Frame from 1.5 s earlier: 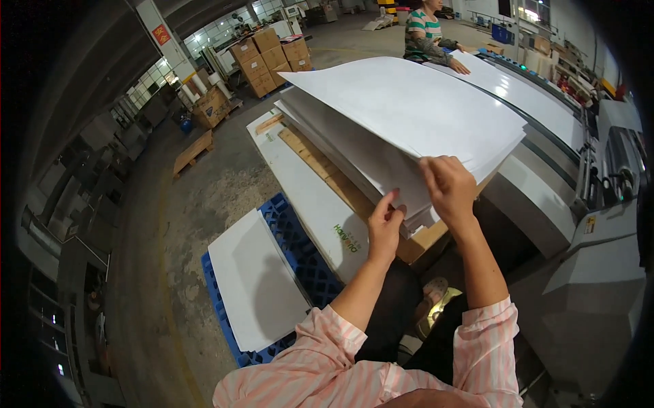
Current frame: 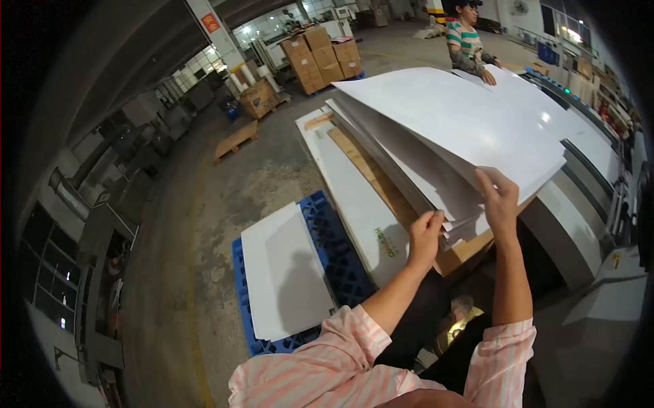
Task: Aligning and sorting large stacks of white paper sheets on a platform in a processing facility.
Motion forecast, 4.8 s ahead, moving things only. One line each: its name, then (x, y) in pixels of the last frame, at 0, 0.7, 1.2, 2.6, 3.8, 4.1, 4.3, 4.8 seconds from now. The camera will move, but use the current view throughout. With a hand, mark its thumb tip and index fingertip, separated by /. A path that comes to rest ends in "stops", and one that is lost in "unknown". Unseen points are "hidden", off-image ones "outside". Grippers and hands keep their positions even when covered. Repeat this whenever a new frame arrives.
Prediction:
left hand: (441, 212)/(444, 218) (435, 208)/(441, 203) (434, 213)/(439, 204) (435, 213)/(417, 198) (432, 208)/(422, 197) (434, 211)/(441, 218) (438, 214)/(443, 217) (429, 206)/(439, 203)
right hand: (475, 178)/(474, 176) (455, 205)/(455, 200) (460, 210)/(455, 204) (459, 197)/(458, 193) (451, 205)/(455, 202) (474, 176)/(473, 175) (458, 196)/(457, 190) (448, 206)/(451, 200)

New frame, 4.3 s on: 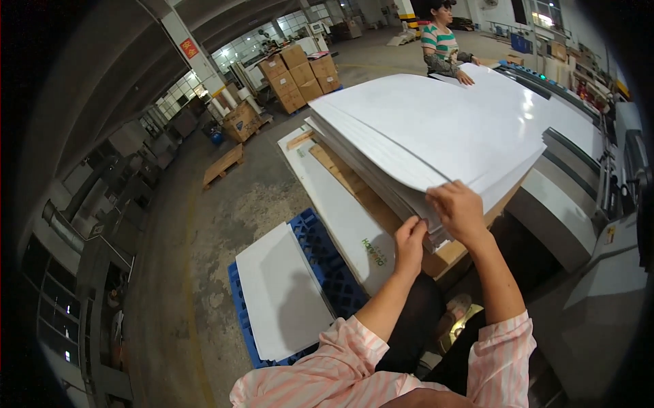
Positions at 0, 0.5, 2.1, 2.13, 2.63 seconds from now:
bunch of large glossy white paper sheets: (431, 131) (430, 135) (436, 145) (436, 144) (431, 138)
left hand: (423, 218)/(428, 221) (413, 212)/(423, 208) (414, 218)/(407, 206) (416, 218)/(407, 206) (419, 216)/(427, 220)
right hand: (439, 199)/(438, 193) (430, 210)/(434, 203) (430, 209)/(436, 212) (430, 207)/(437, 212) (429, 202)/(432, 197)

